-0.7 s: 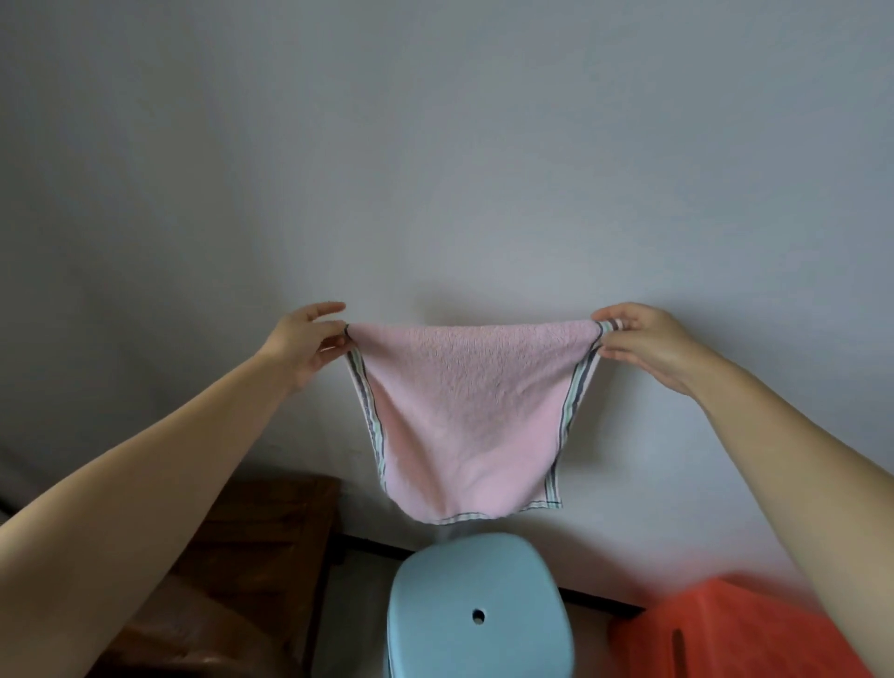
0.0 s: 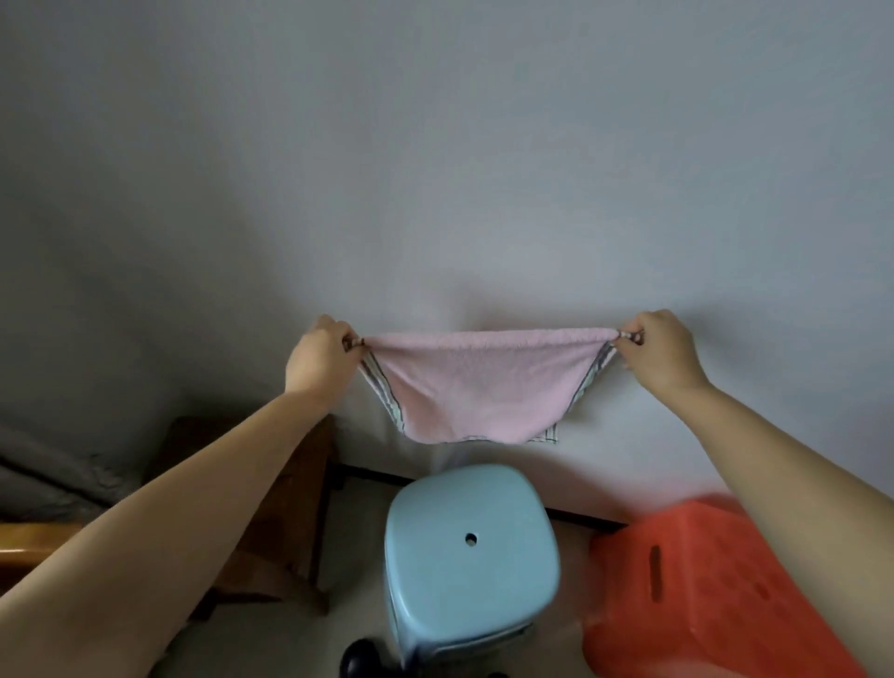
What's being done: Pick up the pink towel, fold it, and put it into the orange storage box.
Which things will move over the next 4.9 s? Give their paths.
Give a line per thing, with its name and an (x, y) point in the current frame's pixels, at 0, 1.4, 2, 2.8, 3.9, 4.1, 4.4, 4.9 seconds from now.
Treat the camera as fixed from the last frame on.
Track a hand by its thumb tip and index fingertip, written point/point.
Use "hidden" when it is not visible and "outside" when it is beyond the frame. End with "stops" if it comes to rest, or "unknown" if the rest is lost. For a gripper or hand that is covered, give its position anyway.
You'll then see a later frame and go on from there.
pink towel with striped edges: (485, 384) (467, 580) (464, 582) (466, 577) (434, 518) (427, 526) (425, 533) (448, 520)
left hand: (358, 342)/(351, 346) (392, 534)/(379, 550) (398, 551)/(390, 557) (391, 547)/(388, 562) (372, 508)/(397, 529) (380, 492)/(393, 526) (403, 519)/(392, 528) (426, 494)/(427, 507)
right hand: (617, 340)/(623, 345) (546, 523)/(545, 532) (524, 531)/(528, 553) (534, 576)/(543, 581) (395, 517)/(401, 513) (385, 517)/(390, 522) (454, 514)/(466, 514) (466, 507)/(466, 504)

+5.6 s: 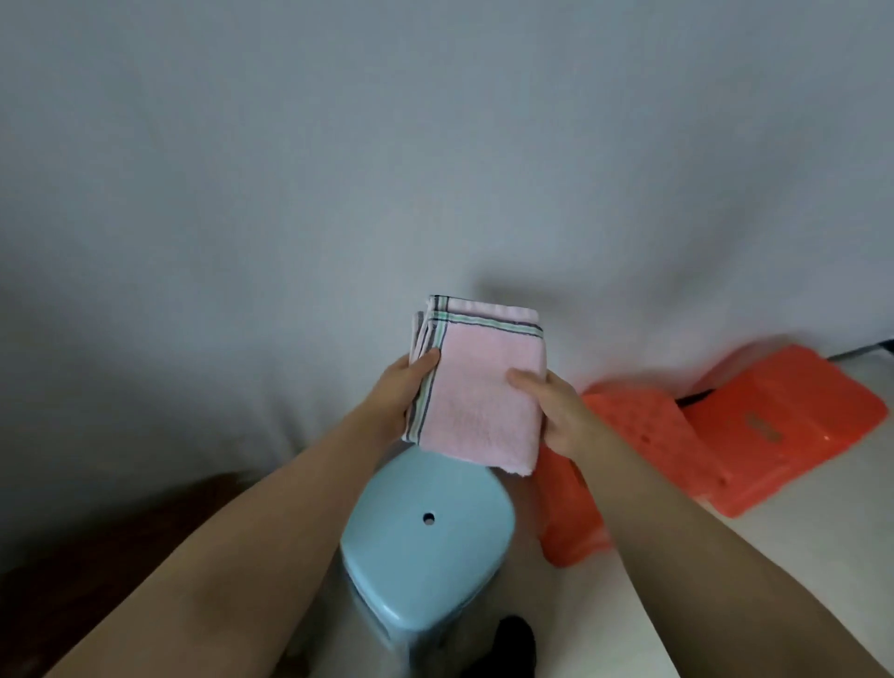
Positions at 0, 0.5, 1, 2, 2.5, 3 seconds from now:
pink towel with striped edges: (476, 384) (733, 484) outside outside outside outside
left hand: (438, 354)/(446, 359) (706, 426)/(701, 429) outside outside outside outside
right hand: (501, 375)/(501, 369) (787, 498)/(781, 481) outside outside outside outside

